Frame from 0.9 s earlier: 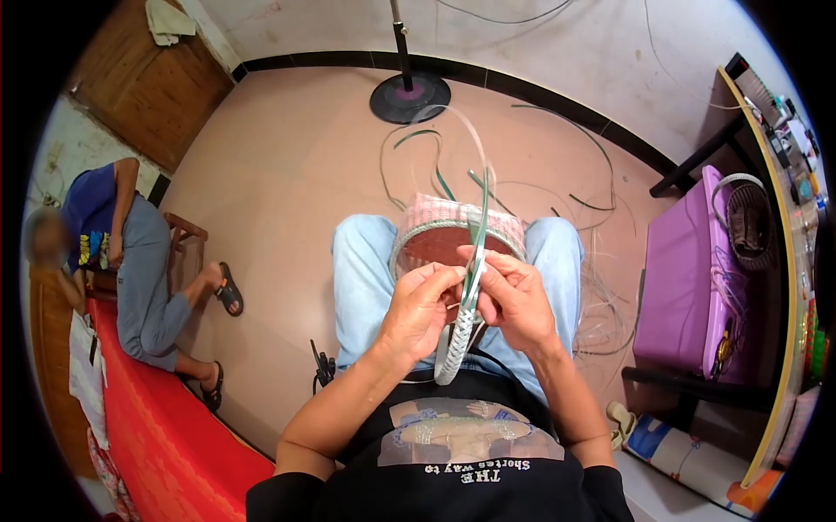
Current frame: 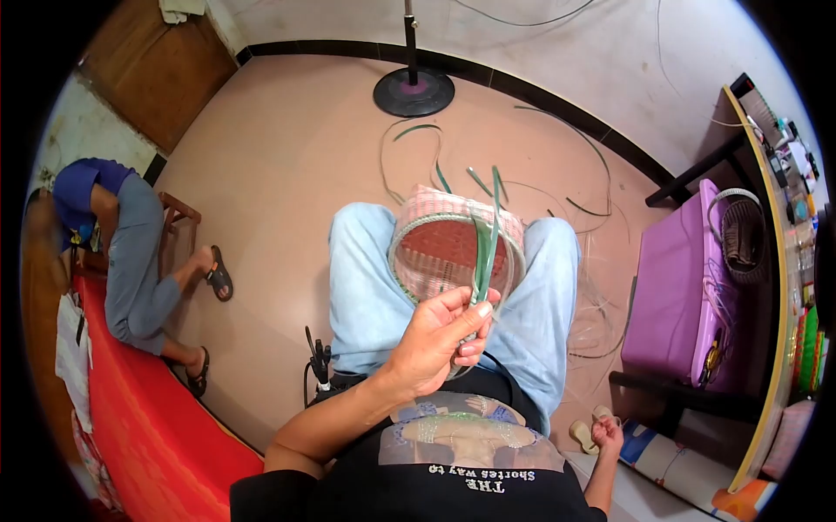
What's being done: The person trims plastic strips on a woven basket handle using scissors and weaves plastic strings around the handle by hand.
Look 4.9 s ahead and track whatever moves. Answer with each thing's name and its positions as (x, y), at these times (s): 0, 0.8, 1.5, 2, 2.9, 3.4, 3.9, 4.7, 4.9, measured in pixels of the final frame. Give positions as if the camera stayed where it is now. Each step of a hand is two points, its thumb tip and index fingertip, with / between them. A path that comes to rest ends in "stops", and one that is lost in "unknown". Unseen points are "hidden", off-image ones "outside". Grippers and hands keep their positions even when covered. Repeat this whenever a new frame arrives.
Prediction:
pink woven basket with green and white handle: (457, 245) (472, 246) (478, 247) (473, 249) (460, 253) (464, 247) (476, 249) (483, 257) (475, 251)
long white plastic string: hidden (498, 315) (512, 348) (508, 343) (521, 326) (503, 323) (478, 354) (525, 342) (496, 327)
right hand: (611, 420)/(612, 422) (514, 314)/(504, 307) (509, 312)/(501, 341) (515, 360)/(519, 368) (546, 333)/(535, 321) (491, 275)/(490, 271) (612, 282)/(608, 289) (544, 357)/(550, 357) (589, 405)/(593, 407)

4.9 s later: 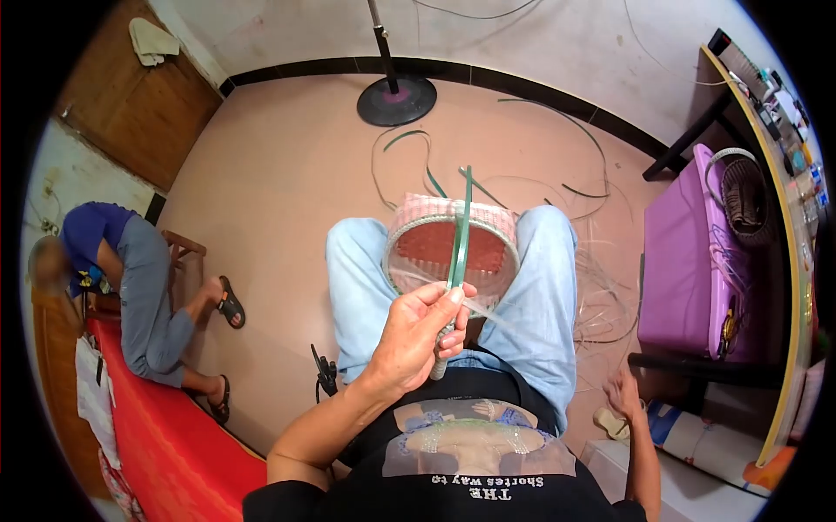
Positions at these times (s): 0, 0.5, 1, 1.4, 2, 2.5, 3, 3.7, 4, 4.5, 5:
long white plastic string: (503, 324) (489, 326) (477, 311) (483, 317) (484, 320) (476, 316) (478, 320) (474, 304) (451, 280) (439, 256) (537, 290)
left hand: (459, 293)/(475, 295) (456, 296)/(478, 296) (461, 306)/(478, 303) (461, 312)/(476, 313) (448, 303)/(474, 308) (455, 308)/(469, 306) (460, 308)/(466, 315) (467, 318)/(475, 309) (449, 305)/(461, 316) (445, 289)/(469, 307) (438, 289)/(465, 308)
right hand: (606, 392)/(611, 393) (630, 369)/(632, 367) (487, 312)/(486, 327) (500, 317)/(498, 332) (501, 324)/(499, 339) (493, 321)/(487, 330) (493, 324)/(490, 335) (485, 293)/(487, 313) (463, 270)/(460, 276) (474, 276)/(461, 276) (622, 280)/(627, 275)

